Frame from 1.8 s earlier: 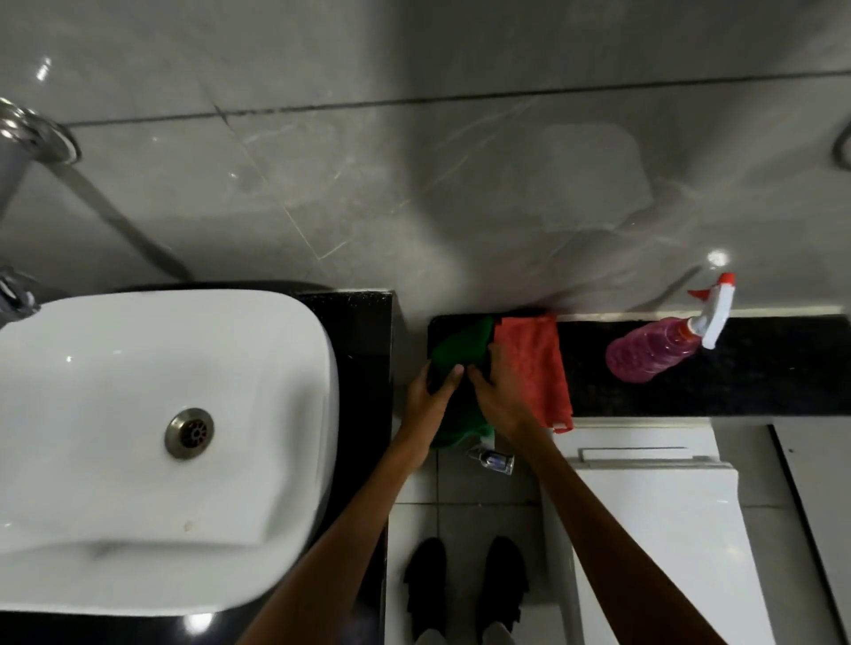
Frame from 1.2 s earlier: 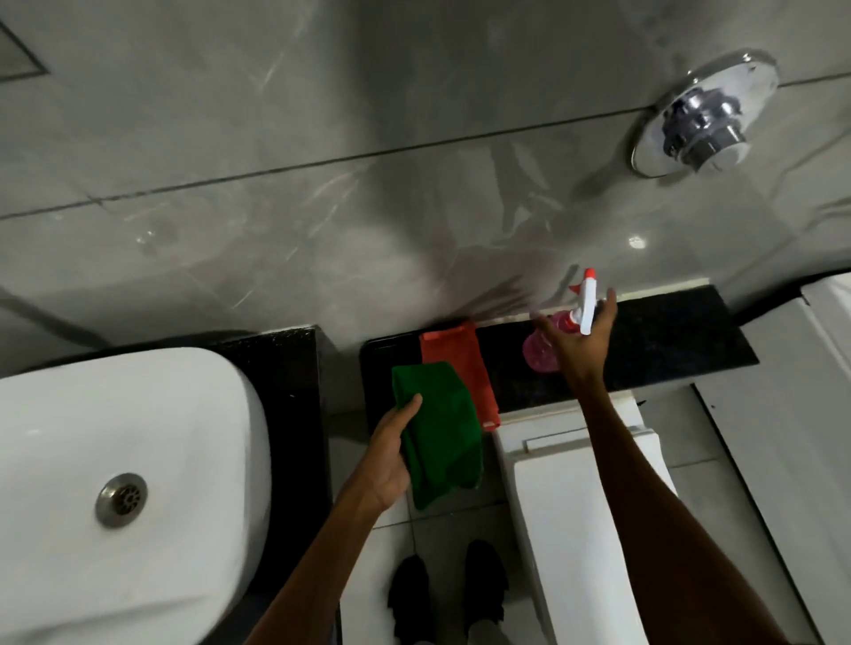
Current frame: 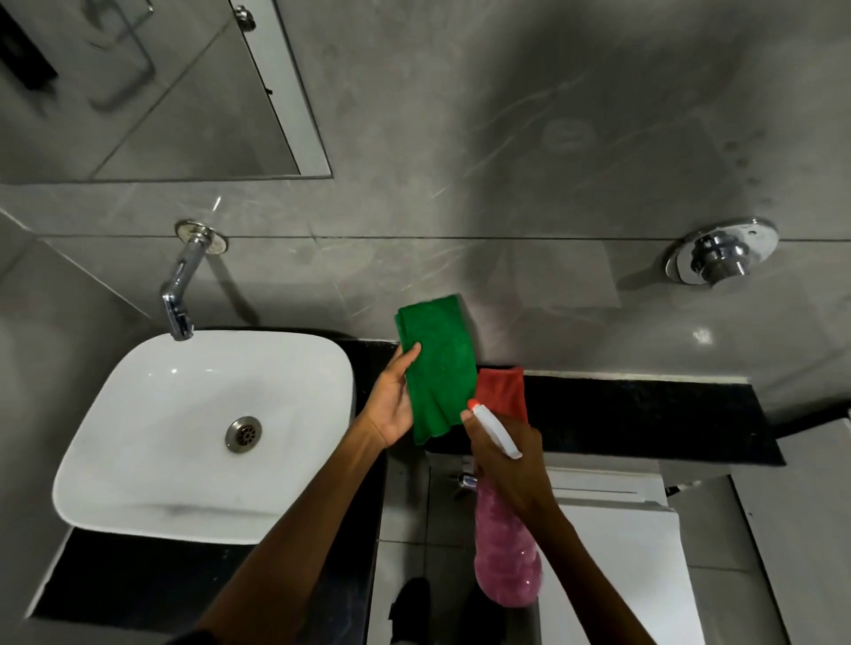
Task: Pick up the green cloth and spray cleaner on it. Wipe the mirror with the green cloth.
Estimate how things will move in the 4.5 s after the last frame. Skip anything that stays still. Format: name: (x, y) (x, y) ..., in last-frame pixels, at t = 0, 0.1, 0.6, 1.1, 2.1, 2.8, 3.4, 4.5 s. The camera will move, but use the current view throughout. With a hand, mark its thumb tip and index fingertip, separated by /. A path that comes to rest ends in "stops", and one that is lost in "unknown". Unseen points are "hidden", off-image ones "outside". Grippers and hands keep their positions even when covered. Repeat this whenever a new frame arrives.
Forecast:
green cloth: (437, 366) (439, 365) (446, 368) (460, 402) (355, 345) outside outside hidden
pink spray bottle: (504, 519) (501, 514) (518, 516) (576, 413) (584, 398) stops
left hand: (422, 351)/(432, 337) (421, 350)/(432, 336) (428, 354)/(438, 342) (444, 384)/(453, 375) (337, 317)/(362, 303) outside outside outside
right hand: (468, 419)/(477, 448) (468, 420)/(475, 446) (477, 423)/(485, 441) (566, 383)/(586, 369) (349, 297)/(324, 308) outside outside unknown

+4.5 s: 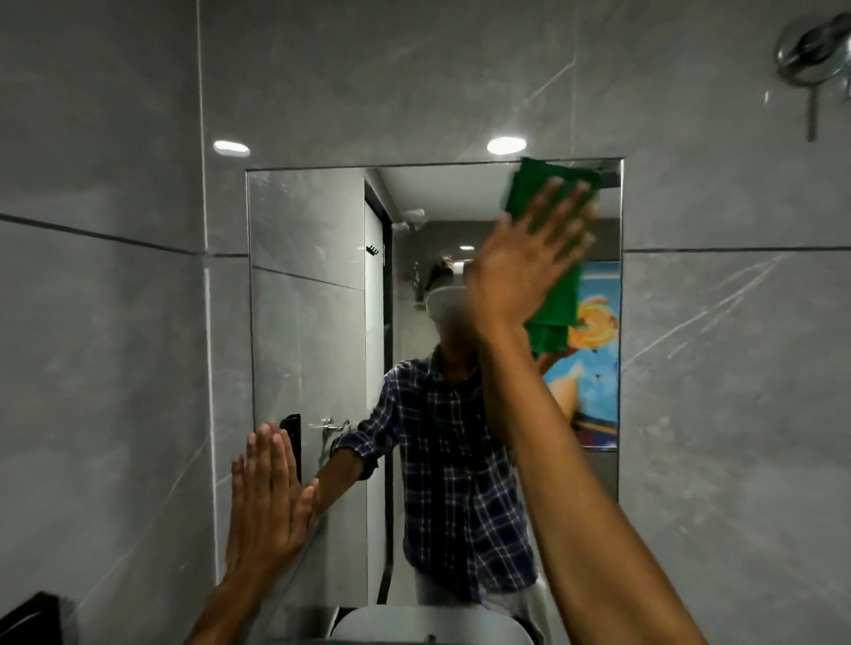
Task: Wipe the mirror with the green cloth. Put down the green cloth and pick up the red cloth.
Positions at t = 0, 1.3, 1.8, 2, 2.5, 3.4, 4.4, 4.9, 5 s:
green cloth: (551, 253) (459, 344) (510, 410) (532, 435) (408, 618) outside outside stops
left hand: (303, 480)/(275, 432) (307, 479)/(278, 432) (304, 479)/(271, 433) (305, 477)/(272, 430) (276, 495)/(239, 460) outside outside outside outside
right hand: (512, 210)/(567, 188) (426, 298)/(478, 287) (464, 383)/(512, 345) (491, 393)/(555, 384) (402, 642)/(372, 594) outside outside outside outside

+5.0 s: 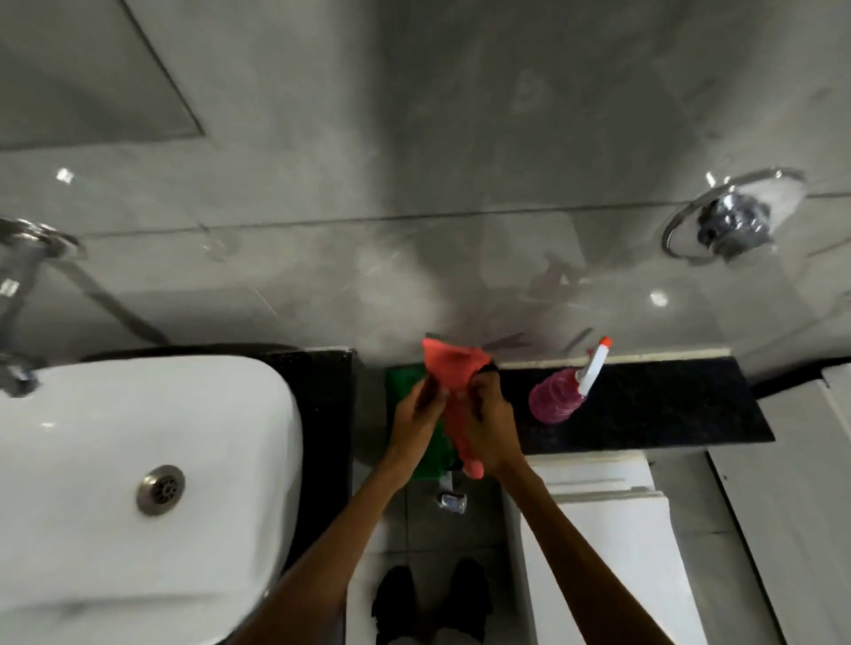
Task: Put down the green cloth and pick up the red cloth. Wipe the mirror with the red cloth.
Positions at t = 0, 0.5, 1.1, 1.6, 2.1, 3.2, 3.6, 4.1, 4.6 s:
red cloth: (456, 392) outside outside outside hidden hidden hidden hidden hidden
left hand: (448, 396)/(450, 383) outside unknown
right hand: (458, 396)/(470, 394) outside outside unknown

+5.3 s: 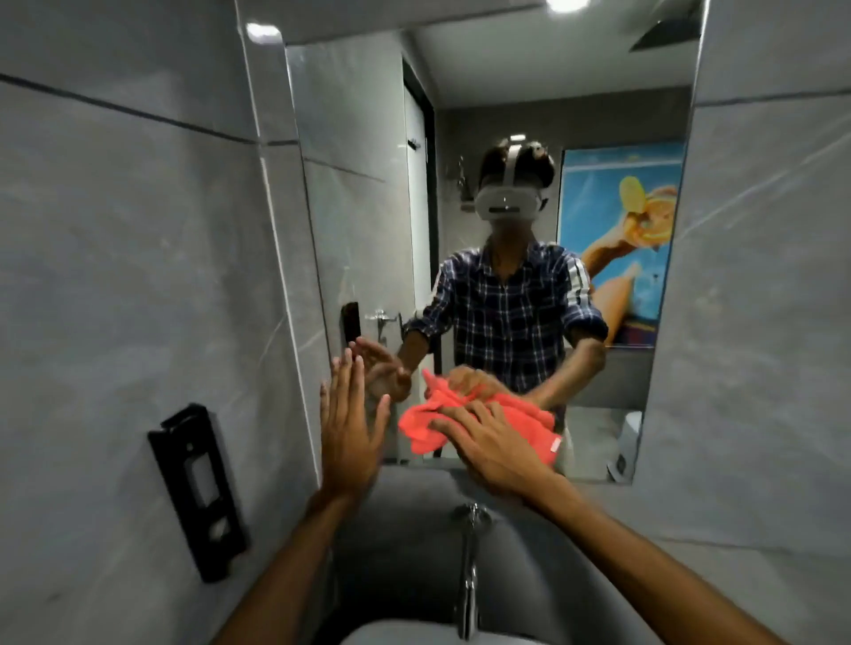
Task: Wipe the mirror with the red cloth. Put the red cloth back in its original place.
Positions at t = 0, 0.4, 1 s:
red cloth: (476, 432) outside outside
left hand: (385, 397)/(357, 362) outside/(612, 644) outside
right hand: (465, 449)/(440, 422) outside/(587, 620) outside

